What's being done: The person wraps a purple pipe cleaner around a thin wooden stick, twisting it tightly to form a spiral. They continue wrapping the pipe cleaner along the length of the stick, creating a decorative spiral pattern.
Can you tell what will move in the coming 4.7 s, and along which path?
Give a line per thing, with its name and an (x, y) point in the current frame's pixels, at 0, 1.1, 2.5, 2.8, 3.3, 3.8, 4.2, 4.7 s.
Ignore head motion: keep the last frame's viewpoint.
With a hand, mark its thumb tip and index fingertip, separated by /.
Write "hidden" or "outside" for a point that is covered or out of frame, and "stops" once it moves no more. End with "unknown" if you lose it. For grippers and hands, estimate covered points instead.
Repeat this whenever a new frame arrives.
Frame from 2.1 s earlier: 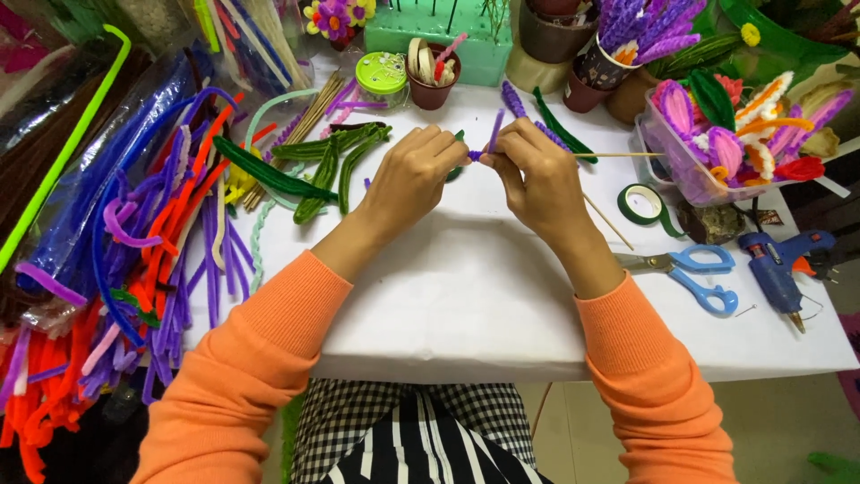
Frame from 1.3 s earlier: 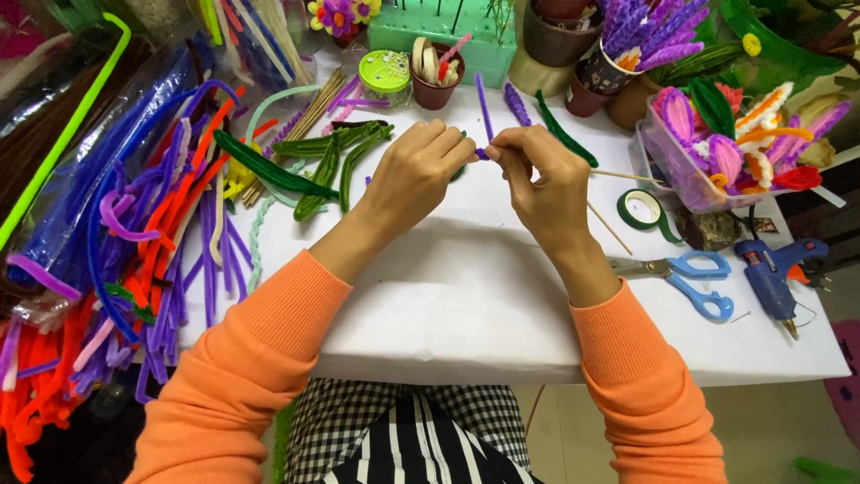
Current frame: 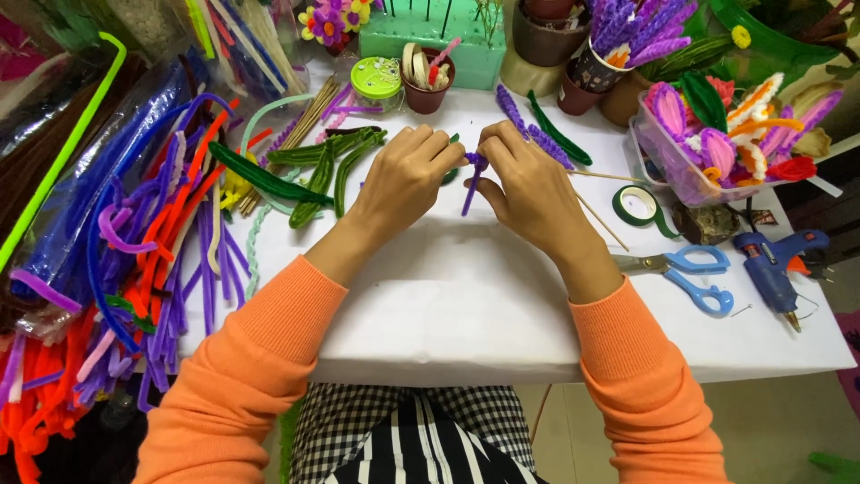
purple pipe cleaner: (476, 164) (476, 147) stops
right hand: (482, 177)/(486, 164) (485, 144)/(477, 145) (492, 159)/(494, 155) (485, 156)/(489, 151) (483, 145)/(484, 149) (490, 139)/(507, 150) (486, 140)/(490, 146) (494, 158)/(484, 148)

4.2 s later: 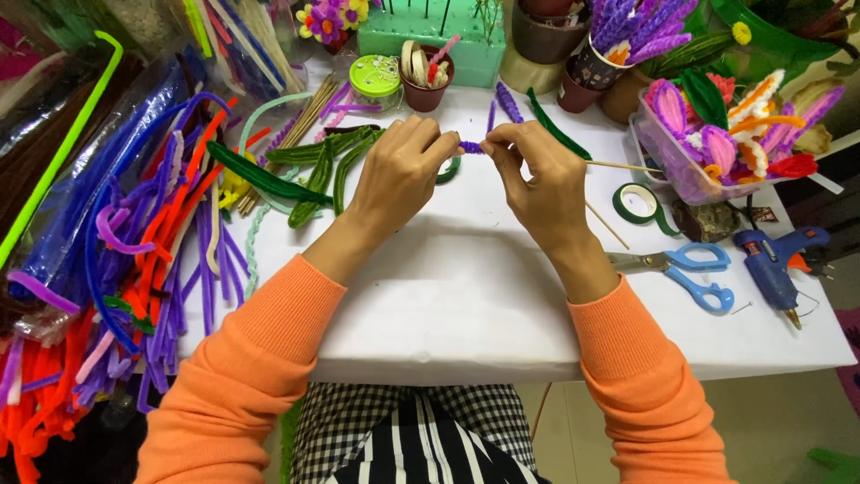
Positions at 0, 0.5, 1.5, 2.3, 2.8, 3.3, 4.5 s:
right hand: (486, 138)/(490, 144) (494, 157)/(484, 147) (492, 144)/(493, 144) (495, 135)/(491, 138) (504, 156)/(495, 148) (484, 154)/(491, 152) (493, 137)/(489, 135)

